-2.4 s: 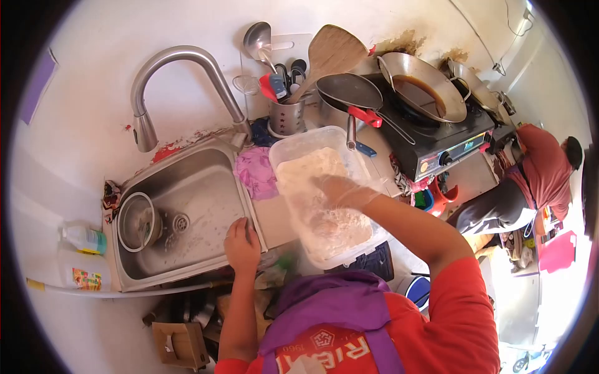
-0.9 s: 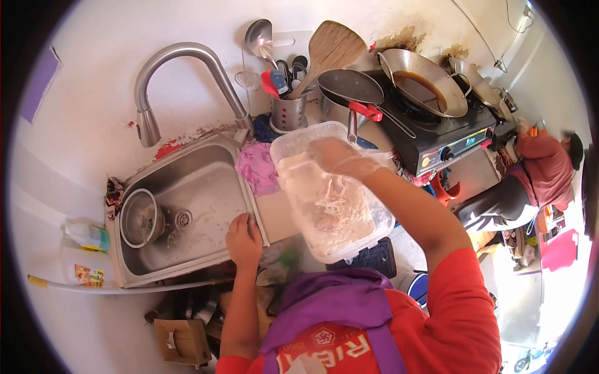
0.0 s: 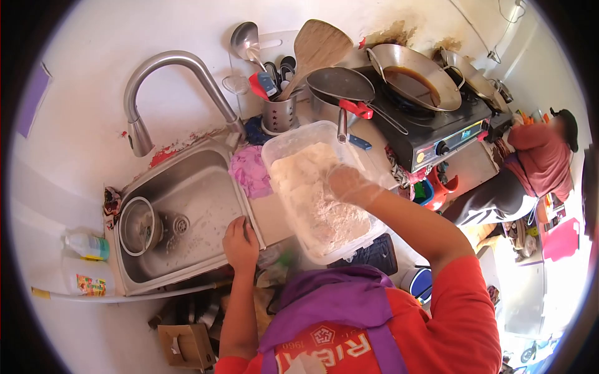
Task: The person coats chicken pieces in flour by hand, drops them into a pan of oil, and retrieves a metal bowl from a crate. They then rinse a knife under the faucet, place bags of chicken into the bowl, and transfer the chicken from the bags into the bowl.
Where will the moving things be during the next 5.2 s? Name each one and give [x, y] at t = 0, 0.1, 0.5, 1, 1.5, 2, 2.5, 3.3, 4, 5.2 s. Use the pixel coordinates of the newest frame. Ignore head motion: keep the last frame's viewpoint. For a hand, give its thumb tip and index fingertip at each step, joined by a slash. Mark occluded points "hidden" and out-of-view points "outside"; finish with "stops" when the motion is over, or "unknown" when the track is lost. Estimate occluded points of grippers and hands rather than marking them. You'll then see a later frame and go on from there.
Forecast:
flour-coated chicken piece: [327, 175] [324, 175] [314, 168] [290, 171] [280, 173] [283, 177] [296, 173] [299, 173] [288, 172] [312, 167]
right hand: [327, 186]/[326, 180] [325, 188]/[325, 180] [321, 178]/[318, 167] [296, 181]/[299, 170] [292, 182]/[286, 166] [293, 186]/[283, 172] [316, 186]/[303, 165] [302, 177]/[307, 165] [295, 183]/[293, 171] [331, 190]/[316, 176]

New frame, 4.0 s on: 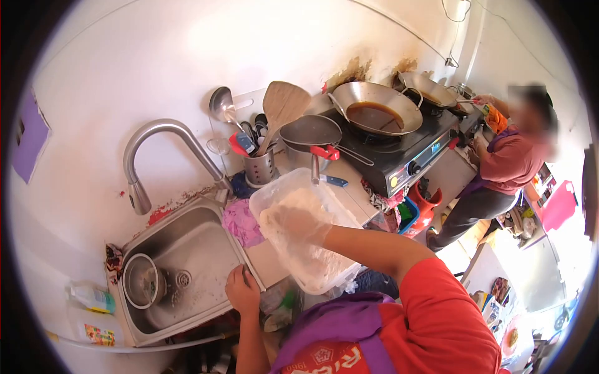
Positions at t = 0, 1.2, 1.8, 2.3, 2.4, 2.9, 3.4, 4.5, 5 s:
flour-coated chicken piece: [275, 219] [294, 210] [380, 97] [370, 119] stops
flour-coated chicken piece: [316, 262] [316, 262] [316, 262] [316, 262] [316, 262] [310, 235] [294, 218] [384, 107] [377, 115]
right hand: [282, 228]/[279, 217] [310, 226]/[296, 218] [375, 98]/[383, 98] [377, 94]/[381, 95] [382, 86]/[382, 86] [315, 236]/[313, 233] [303, 229]/[296, 225] [383, 98]/[381, 95] [404, 129]/[400, 121]

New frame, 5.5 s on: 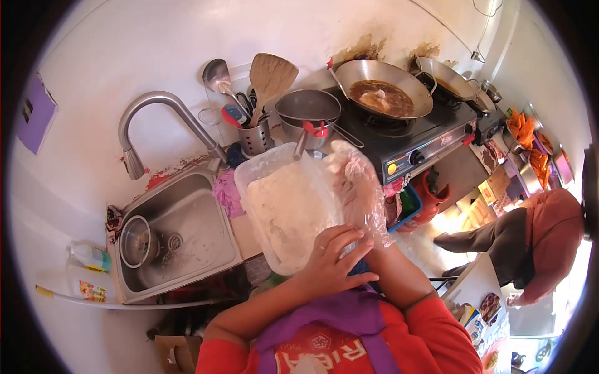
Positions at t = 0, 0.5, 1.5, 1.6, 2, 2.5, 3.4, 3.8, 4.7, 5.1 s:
left hand: [372, 274]/[369, 242] [299, 213]/[295, 207] [263, 202]/[262, 196] [262, 203]/[260, 195] [283, 216]/[285, 209] [262, 202]/[259, 191] [276, 219]/[277, 203] [276, 223]/[278, 218] [253, 197]/[257, 188] [291, 244]/[286, 240]
right hand: [358, 162]/[345, 150] [337, 189]/[318, 190] [305, 211]/[284, 212] [302, 212]/[285, 213] [297, 212]/[285, 207] [314, 180]/[287, 191] [294, 229]/[291, 223] [298, 221]/[291, 221] [305, 281]/[299, 258] [309, 296]/[296, 277]

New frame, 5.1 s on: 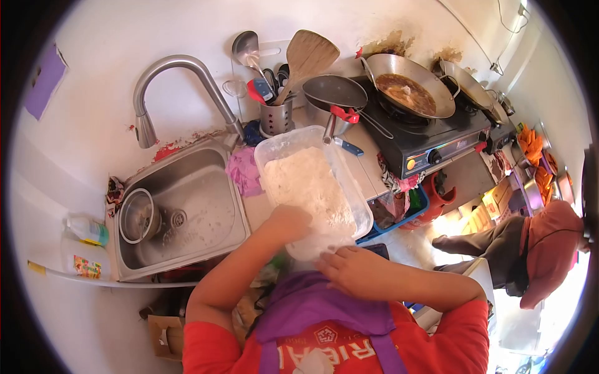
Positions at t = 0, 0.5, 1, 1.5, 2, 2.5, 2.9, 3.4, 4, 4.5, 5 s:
flour-coated chicken piece: [407, 92] [407, 92] [407, 92] [407, 92] [407, 92] [407, 92] [407, 92] hidden hidden [419, 94] [429, 93]
red-handled metal tongs: [343, 113] [343, 113] [343, 113] [343, 113] [355, 117] [368, 122] [372, 138] [437, 138] [436, 99] [451, 105] [451, 102]
left hand: [310, 229]/[304, 225] [224, 201]/[222, 200] [216, 235]/[207, 223] [300, 93]/[330, 98] [316, 65]/[351, 85] [319, 47]/[350, 75] [327, 50]/[353, 75] [323, 58]/[349, 78] [328, 68]/[350, 81] [334, 70]/[352, 81] [338, 70]/[354, 81]
right hand: [330, 284]/[318, 263] [374, 202]/[369, 180] [375, 121]/[372, 108] [348, 106]/[340, 90] [357, 99]/[346, 100] [398, 130]/[382, 124] [396, 157]/[390, 144] [463, 184]/[457, 156] [444, 114]/[439, 103] [467, 120]/[461, 103] [465, 116]/[462, 98]

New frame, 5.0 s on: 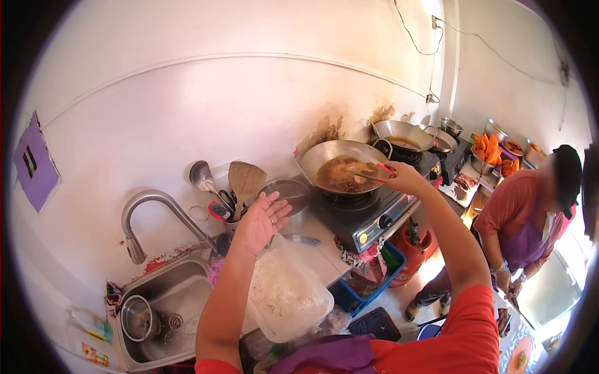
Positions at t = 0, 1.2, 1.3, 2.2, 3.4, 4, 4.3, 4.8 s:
red-handled metal tongs: [377, 171] [348, 227] [335, 227] [289, 221] stops
left hand: [261, 194]/[278, 196] [267, 188]/[281, 188] [269, 189]/[283, 188] [284, 225]/[292, 220] [173, 274]/[174, 272] [152, 281]/[155, 284] [149, 279]/[150, 282] [140, 277]/[146, 279]
right hand: [387, 182]/[383, 165] [374, 238]/[363, 233] [358, 236]/[346, 233] [326, 253]/[323, 245] [370, 339]/[371, 333] [390, 356]/[392, 351] [384, 345]/[384, 340] [388, 347]/[387, 342]

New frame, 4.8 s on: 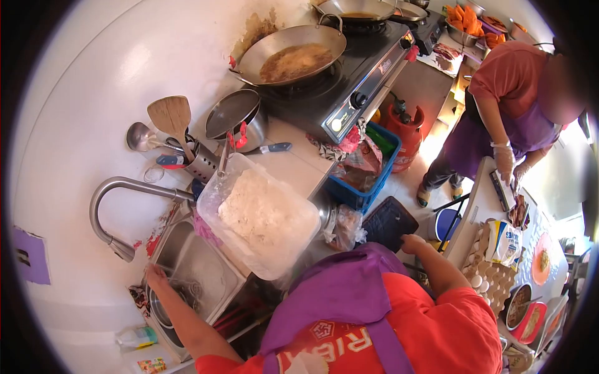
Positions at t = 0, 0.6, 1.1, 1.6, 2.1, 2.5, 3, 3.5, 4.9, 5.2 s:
clear plastic tub of flour: [259, 216] [259, 216] [259, 216] [259, 216] [253, 217] [264, 223] [377, 203] [443, 170] [433, 133] [421, 155]
left hand: [144, 266]/[149, 265] [143, 261]/[148, 264] [176, 235]/[174, 236] [174, 215]/[179, 216] [207, 231]/[214, 218] [229, 241]/[221, 225] [314, 241]/[318, 244] [355, 264]/[349, 265] [336, 214]/[331, 218] [338, 217]/[330, 222]
right hand: [405, 247]/[403, 240] [406, 247]/[405, 238] [403, 242]/[400, 234] [350, 226]/[347, 222] [296, 237]/[308, 224] [316, 250]/[314, 234] [413, 250]/[403, 237] [465, 212]/[453, 206] [447, 166]/[440, 162] [443, 177]/[434, 175]

